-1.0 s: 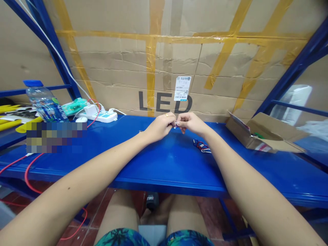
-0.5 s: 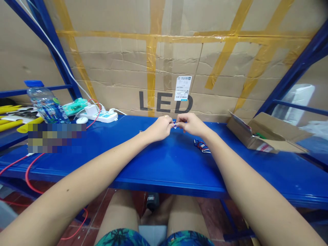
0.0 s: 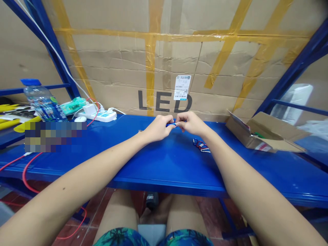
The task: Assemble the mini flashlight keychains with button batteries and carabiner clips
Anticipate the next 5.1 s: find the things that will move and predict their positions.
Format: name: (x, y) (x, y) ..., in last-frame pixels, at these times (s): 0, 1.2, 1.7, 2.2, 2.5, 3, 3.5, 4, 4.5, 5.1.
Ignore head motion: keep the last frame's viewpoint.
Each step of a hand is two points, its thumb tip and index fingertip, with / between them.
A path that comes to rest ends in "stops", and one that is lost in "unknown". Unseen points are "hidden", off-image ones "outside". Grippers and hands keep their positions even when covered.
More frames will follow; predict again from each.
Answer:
blue mini flashlight: (171, 125) (174, 125) (175, 125) (175, 123) (174, 125) (172, 124) (166, 121) (166, 121) (168, 120) (164, 117)
small metal carabiner clip: (196, 142) (196, 142) (196, 142) (196, 142) (196, 142) (196, 142) (196, 140) (177, 132) (175, 122) (173, 121)
left hand: (174, 125)/(172, 128) (173, 124)/(173, 126) (173, 124)/(173, 128) (175, 123)/(174, 124) (174, 125)/(173, 127) (173, 124)/(174, 124) (169, 120)/(169, 119) (168, 122)/(172, 120) (172, 121)/(172, 121) (169, 119)/(165, 121)
right hand: (177, 124)/(178, 126) (176, 125)/(180, 126) (178, 126)/(182, 125) (176, 124)/(180, 125) (177, 125)/(180, 126) (176, 124)/(178, 126) (191, 140)/(197, 139) (177, 138)/(179, 138) (174, 121)/(177, 123) (170, 120)/(172, 119)

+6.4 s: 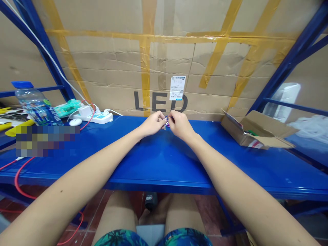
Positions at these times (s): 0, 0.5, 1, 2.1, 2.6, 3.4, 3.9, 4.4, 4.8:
left hand: (167, 120)/(164, 121) (163, 120)/(162, 117) (167, 124)/(167, 121) (151, 99)/(165, 110) (153, 100)/(166, 113) stops
right hand: (170, 118)/(170, 121) (172, 118)/(172, 120) (169, 122)/(166, 125) (165, 122)/(170, 128) (164, 122)/(171, 128) (165, 123)/(170, 128) (165, 122)/(171, 128) (166, 122)/(167, 126) (168, 120)/(169, 125)

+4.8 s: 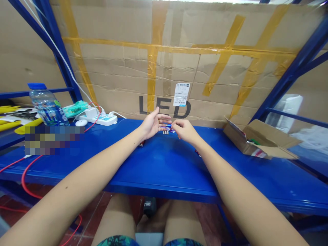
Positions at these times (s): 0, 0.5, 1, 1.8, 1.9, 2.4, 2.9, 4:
blue mini flashlight: (169, 126) (168, 128) (168, 128) (169, 118) (167, 119) (166, 123) stops
small metal carabiner clip: hidden hidden hidden (176, 120) (175, 120) (172, 126) stops
left hand: (159, 105)/(170, 118) (160, 106)/(171, 119) (162, 106)/(170, 119) (165, 118)/(166, 118) (164, 118)/(165, 118) (162, 123)/(164, 124) (162, 122)/(165, 124) (143, 131)/(149, 132)
right hand: (172, 125)/(173, 130) (172, 128)/(172, 132) (172, 127)/(172, 131) (173, 121)/(173, 119) (172, 122)/(172, 119) (173, 123)/(169, 125) (174, 123)/(168, 125) (151, 142)/(141, 139)

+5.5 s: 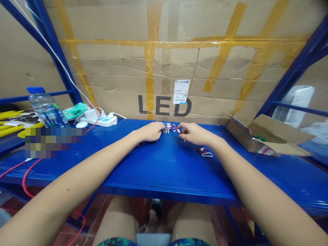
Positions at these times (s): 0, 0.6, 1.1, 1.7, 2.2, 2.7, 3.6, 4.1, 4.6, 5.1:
red mini flashlight: (179, 133) (178, 136) (175, 135) (173, 132) (173, 131) (174, 133) stops
left hand: (160, 132)/(165, 133) (158, 133)/(166, 135) (164, 137)/(167, 138) (167, 131)/(169, 132) (172, 131)/(174, 133) (165, 138)/(169, 141) (170, 134)/(173, 135) (166, 140)/(169, 143) (171, 133)/(173, 133) (169, 133)/(172, 131)
right hand: (181, 135)/(176, 131) (180, 138)/(175, 134) (176, 138)/(175, 137) (175, 134)/(171, 133) (175, 134)/(170, 133) (175, 136)/(171, 135) (174, 137)/(171, 135) (175, 137)/(172, 135) (175, 137)/(171, 136) (171, 137)/(170, 135)

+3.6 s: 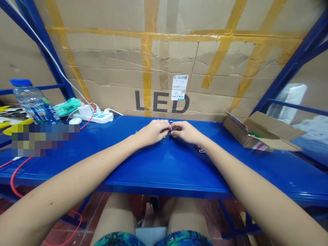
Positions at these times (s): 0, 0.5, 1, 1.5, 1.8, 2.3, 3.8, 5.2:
red mini flashlight: (171, 131) (171, 130) (171, 131) (169, 131) (165, 127) (152, 117) (164, 130) (166, 131)
silver flashlight end cap: hidden hidden hidden hidden hidden (155, 138) (168, 130) (170, 131)
left hand: (168, 130)/(171, 132) (163, 137)/(167, 140) (168, 129)/(171, 130) (167, 129)/(169, 127) (165, 125)/(164, 127) (151, 113)/(157, 110) (166, 130)/(165, 133) (167, 131)/(169, 132)
right hand: (172, 134)/(168, 132) (173, 134)/(170, 132) (172, 134)/(169, 133) (169, 133)/(167, 131) (164, 131)/(163, 125) (156, 139)/(156, 141) (170, 130)/(171, 135) (170, 130)/(173, 135)

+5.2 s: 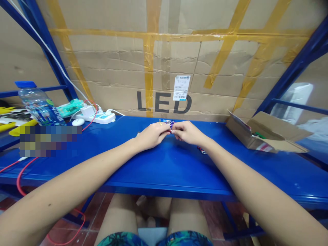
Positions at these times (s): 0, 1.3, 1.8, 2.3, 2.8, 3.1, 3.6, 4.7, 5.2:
red mini flashlight: (168, 132) (166, 129) (165, 129) (159, 124) (162, 126) (164, 127) (163, 129) (167, 127) (162, 124)
red carabiner clip: hidden hidden hidden (201, 143) (184, 140) (173, 128) (169, 129) (171, 126) (173, 130)
silver flashlight end cap: (172, 132) (171, 129) (169, 130) (164, 125) (166, 126) (168, 127) (168, 129) hidden (168, 128)
left hand: (169, 132)/(171, 133) (167, 131)/(167, 130) (166, 131)/(166, 131) (160, 125)/(162, 124) (162, 127)/(164, 126) (166, 130)/(169, 127) (167, 131)/(167, 132) (166, 129)/(166, 129) (161, 126)/(163, 124)
right hand: (173, 132)/(176, 137) (171, 128)/(174, 134) (171, 130)/(171, 135) (195, 139)/(201, 141) (185, 144)/(188, 144) (172, 129)/(175, 129) (169, 133)/(169, 135) (173, 128)/(166, 129) (173, 129)/(169, 129)

